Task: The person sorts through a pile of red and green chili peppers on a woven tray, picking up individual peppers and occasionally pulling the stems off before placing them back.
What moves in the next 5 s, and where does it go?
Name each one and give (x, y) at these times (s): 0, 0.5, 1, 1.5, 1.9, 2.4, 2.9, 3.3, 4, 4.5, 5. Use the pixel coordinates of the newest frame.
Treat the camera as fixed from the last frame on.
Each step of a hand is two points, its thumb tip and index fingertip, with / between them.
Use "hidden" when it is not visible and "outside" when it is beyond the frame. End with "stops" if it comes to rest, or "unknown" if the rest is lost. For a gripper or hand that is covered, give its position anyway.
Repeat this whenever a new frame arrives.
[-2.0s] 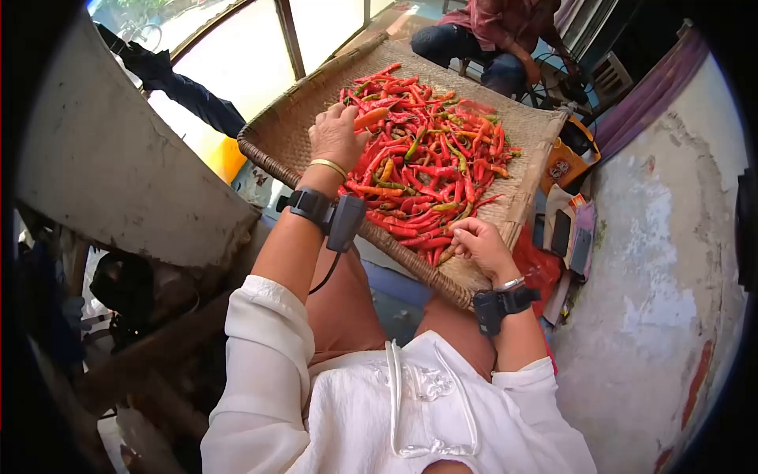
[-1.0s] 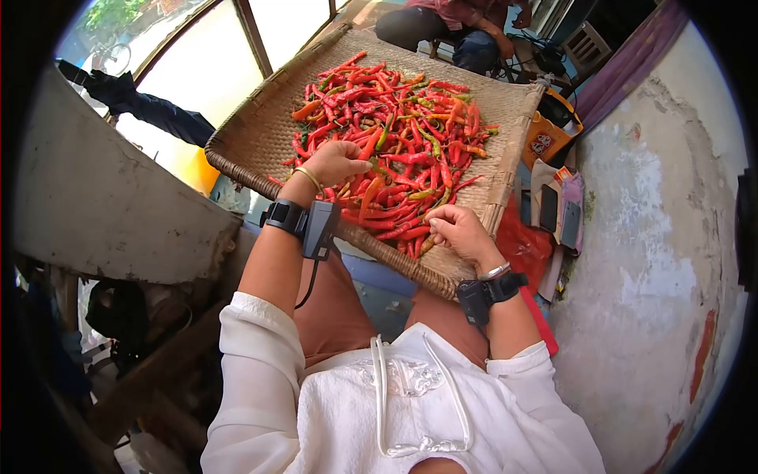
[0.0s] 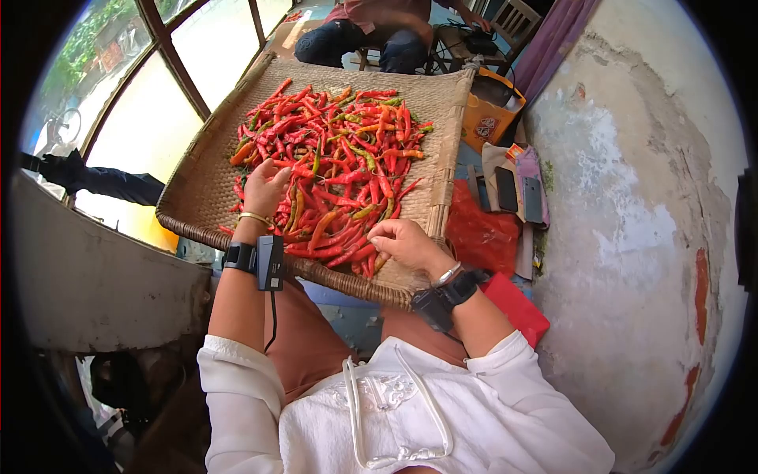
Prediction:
long red chili pepper: (385, 184) (385, 184) (385, 184) (385, 184) (385, 184) (383, 176) (378, 161) (297, 160) stops
red chili pepper: (349, 178) (349, 178) (349, 178) (349, 178) (349, 178) (349, 178) (349, 178) (349, 178) (349, 178) (345, 200) (339, 200)
left hand: (290, 167)/(285, 164) (322, 227)/(316, 219) (340, 214)/(339, 194) (357, 259)/(358, 237) (347, 237)/(345, 235) (315, 221)/(315, 215) (317, 224)/(315, 219) (289, 217)/(290, 210) (309, 224)/(307, 215) (328, 235)/(325, 229) (333, 247)/(324, 241)
right hand: (374, 241)/(370, 242) (372, 244)/(371, 244) (373, 244)/(372, 243) (394, 212)/(387, 211) (381, 210)/(384, 200) (381, 197)/(391, 188) (390, 180)/(394, 190) (327, 217)/(313, 199) (353, 171)/(353, 148) (364, 193)/(368, 191) (365, 215)/(365, 207)

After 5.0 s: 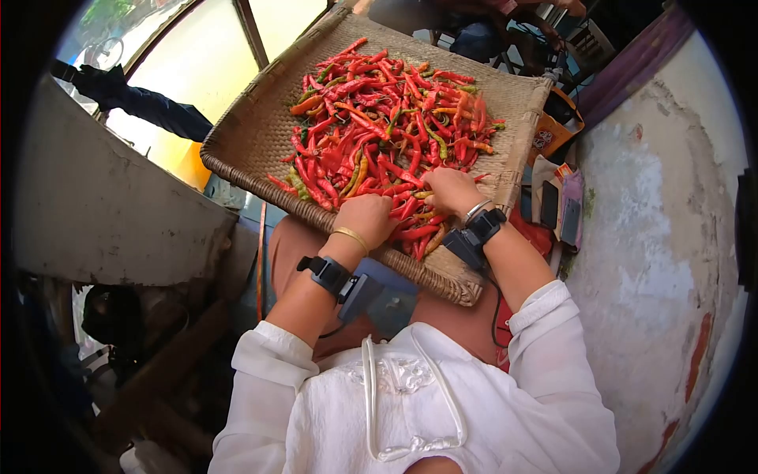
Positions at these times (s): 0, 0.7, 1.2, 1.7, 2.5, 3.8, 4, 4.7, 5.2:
yellow-green chili pepper: (423, 194) (431, 196) (433, 211) hidden hidden hidden hidden hidden hidden
red chili pepper: hidden hidden hidden (418, 175) (404, 168) (418, 171) (418, 177) hidden hidden
left hand: (393, 221)/(384, 213) (414, 214)/(407, 203) (420, 223)/(402, 215) (421, 191)/(411, 197) (408, 176)/(407, 168) (418, 190)/(414, 194) (422, 192)/(416, 197) (408, 205)/(405, 186) (416, 172)/(412, 170)
right hand: (429, 197)/(430, 188) (457, 215)/(450, 207) (448, 221)/(445, 215) (446, 234)/(434, 212) (458, 126)/(458, 118) (431, 227)/(425, 197) (436, 239)/(429, 217) (451, 215)/(443, 208) (462, 205)/(453, 198)

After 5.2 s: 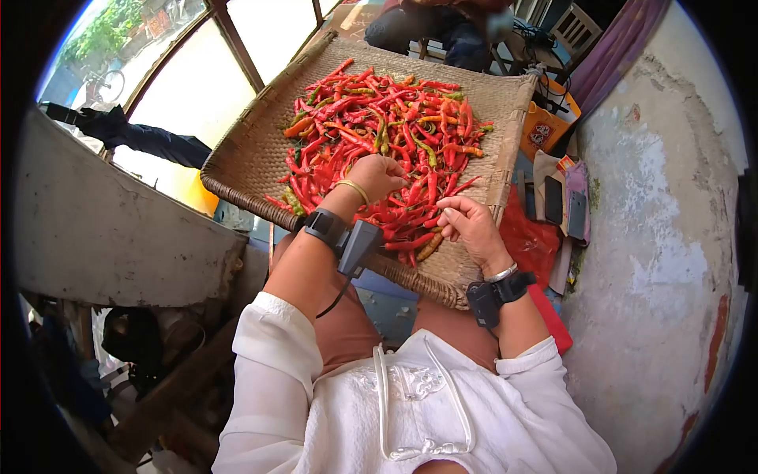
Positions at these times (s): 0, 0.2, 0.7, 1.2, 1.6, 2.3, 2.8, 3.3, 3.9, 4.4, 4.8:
long red chili pepper: hidden hidden hidden hidden hidden (415, 146) (395, 110) stops
broad red chili pepper: hidden hidden hidden hidden hidden hidden hidden hidden hidden (425, 207) (389, 176)
left hand: (402, 183)/(399, 181) (402, 106)/(396, 109) (414, 200)/(404, 192) (408, 103)/(404, 109) (421, 228)/(419, 207) (397, 116)/(396, 119) (405, 235)/(405, 223) (406, 241)/(399, 234) (416, 218)/(418, 204) (418, 180)/(415, 175) (403, 146)/(397, 146)
right hand: (447, 211)/(438, 204) (446, 211)/(438, 206) (443, 215)/(435, 211) (443, 214)/(434, 210) (441, 217)/(433, 213) (441, 217)/(433, 212) (429, 231)/(422, 228) (427, 234)/(421, 230) (431, 227)/(424, 223) (431, 225)/(427, 224) (441, 212)/(436, 220)

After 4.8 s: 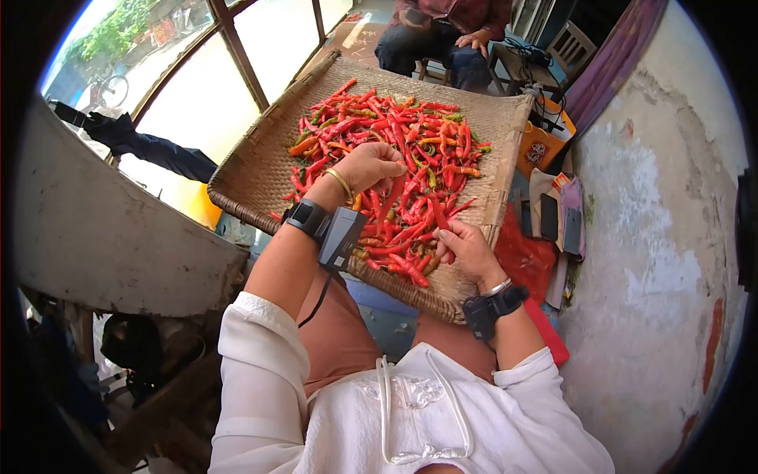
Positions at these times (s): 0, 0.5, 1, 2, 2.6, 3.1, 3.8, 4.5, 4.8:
broad red chili pepper: (392, 197) (391, 121) hidden hidden hidden hidden hidden hidden hidden
slim red chili pepper: (439, 216) (425, 232) (430, 224) hidden hidden hidden hidden hidden hidden
short red chili pepper: hidden hidden hidden hidden hidden (427, 242) (402, 123) (405, 135) (405, 135)
wrinkled orange-brown chili pepper: (432, 263) (432, 263) (432, 263) (432, 263) (432, 263) (432, 263) (432, 263) (427, 256) (442, 233)
left hand: (405, 169)/(400, 168) (421, 186)/(416, 171) (391, 196)/(380, 207) (408, 207)/(401, 213) (406, 270)/(409, 265) (414, 250)/(413, 243) (362, 209)/(354, 198) (370, 210)/(361, 210) (378, 212)/(366, 208)
right hand: (441, 231)/(435, 238) (432, 246)/(430, 254) (446, 229)/(439, 220) (453, 224)/(444, 219) (452, 224)/(442, 220) (434, 240)/(426, 235) (451, 127)/(451, 121) (441, 244)/(441, 240) (453, 226)/(456, 226)

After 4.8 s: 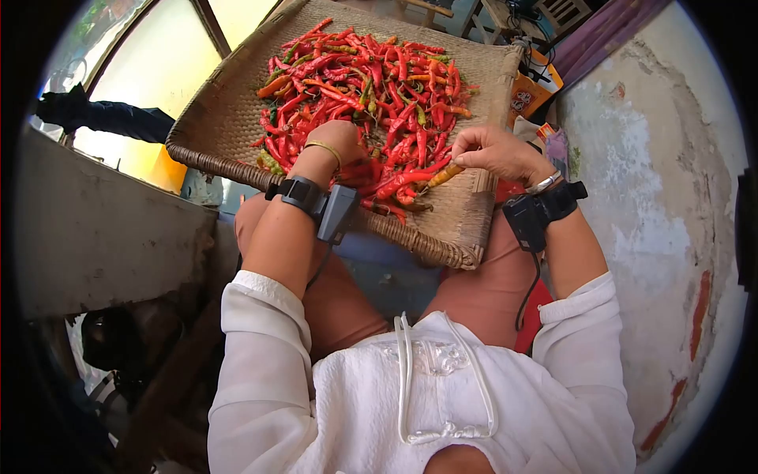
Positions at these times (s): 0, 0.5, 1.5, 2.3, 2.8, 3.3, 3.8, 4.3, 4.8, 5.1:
wrinkled orange-brown chili pepper: (445, 174) (439, 126) (459, 106) stops
curved red chili pepper: hidden hidden hidden (413, 77) (412, 189) hidden hidden hidden hidden hidden
thick red chili pepper: hidden hidden hidden hidden hidden (413, 104) (386, 51) stops
yellow chili pepper: hidden hidden (377, 108) (377, 108) (377, 108) (372, 111) (368, 113) (354, 49) stops
left hand: (363, 153)/(349, 149) (353, 162)/(345, 159) (369, 69)/(373, 53) (392, 65)/(390, 68) (367, 67)/(354, 38) (365, 123)/(366, 110) (372, 77)/(366, 78) (402, 136)/(405, 125) (362, 83)/(355, 64) (376, 104)/(368, 90)
right hand: (457, 166)/(460, 167) (452, 100)/(446, 100) (427, 131)/(425, 127) (421, 64)/(418, 68) (413, 155)/(426, 150) (441, 69)/(436, 78) (416, 124)/(412, 114) (419, 132)/(424, 129) (410, 132)/(407, 122) (410, 112)/(407, 98)

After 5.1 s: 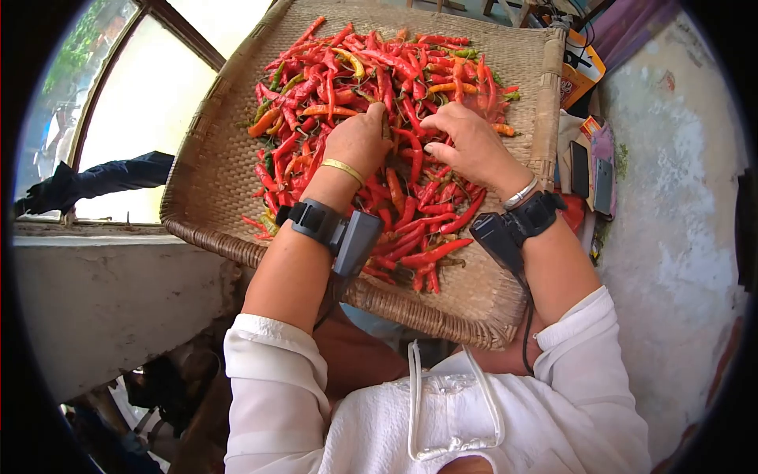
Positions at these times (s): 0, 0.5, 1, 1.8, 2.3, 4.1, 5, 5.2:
green chili pepper: (373, 125) (377, 122) (285, 48) (338, 59) hidden hidden hidden hidden
left hand: (388, 138)/(376, 118) (384, 130)/(388, 119) (298, 47)/(275, 39) (448, 226)/(437, 204) (446, 226)/(437, 213) (391, 67)/(359, 40) (375, 174)/(375, 151) (375, 173)/(377, 150)
right hand: (431, 151)/(427, 131) (418, 61)/(415, 57) (435, 123)/(432, 114) (491, 219)/(485, 208) unknown

